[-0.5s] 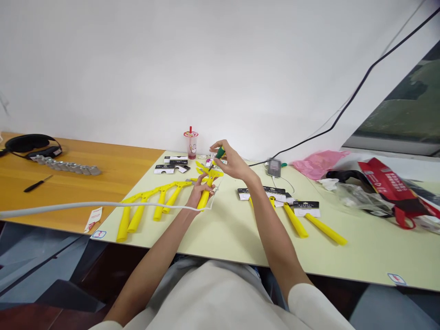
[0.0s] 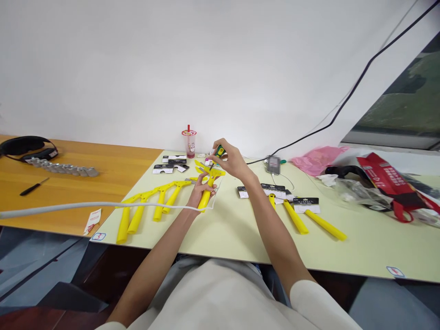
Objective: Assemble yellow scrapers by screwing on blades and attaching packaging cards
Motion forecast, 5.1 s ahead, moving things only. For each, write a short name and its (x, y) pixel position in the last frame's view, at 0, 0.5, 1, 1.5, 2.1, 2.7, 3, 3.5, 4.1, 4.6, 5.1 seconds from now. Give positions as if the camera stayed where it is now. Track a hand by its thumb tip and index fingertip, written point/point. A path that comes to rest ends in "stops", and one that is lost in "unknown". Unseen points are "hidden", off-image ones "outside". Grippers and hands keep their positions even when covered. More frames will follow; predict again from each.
green and yellow screwdriver: (219, 153) (216, 155) (216, 153) (229, 145) (226, 148) (222, 150) (222, 150) (220, 151) (223, 151) stops
left hand: (214, 190)/(208, 172) (209, 186)/(202, 171) (212, 188)/(206, 169) (209, 186)/(202, 167) stops
right hand: (211, 157)/(213, 149) (211, 159)/(210, 151) (206, 159)/(210, 149) (221, 148)/(223, 137) (219, 152)/(220, 141) (217, 154)/(214, 139) (215, 154)/(214, 139) (214, 156)/(213, 143) (217, 158)/(216, 147) (217, 156)/(218, 150) (216, 156)/(219, 149)

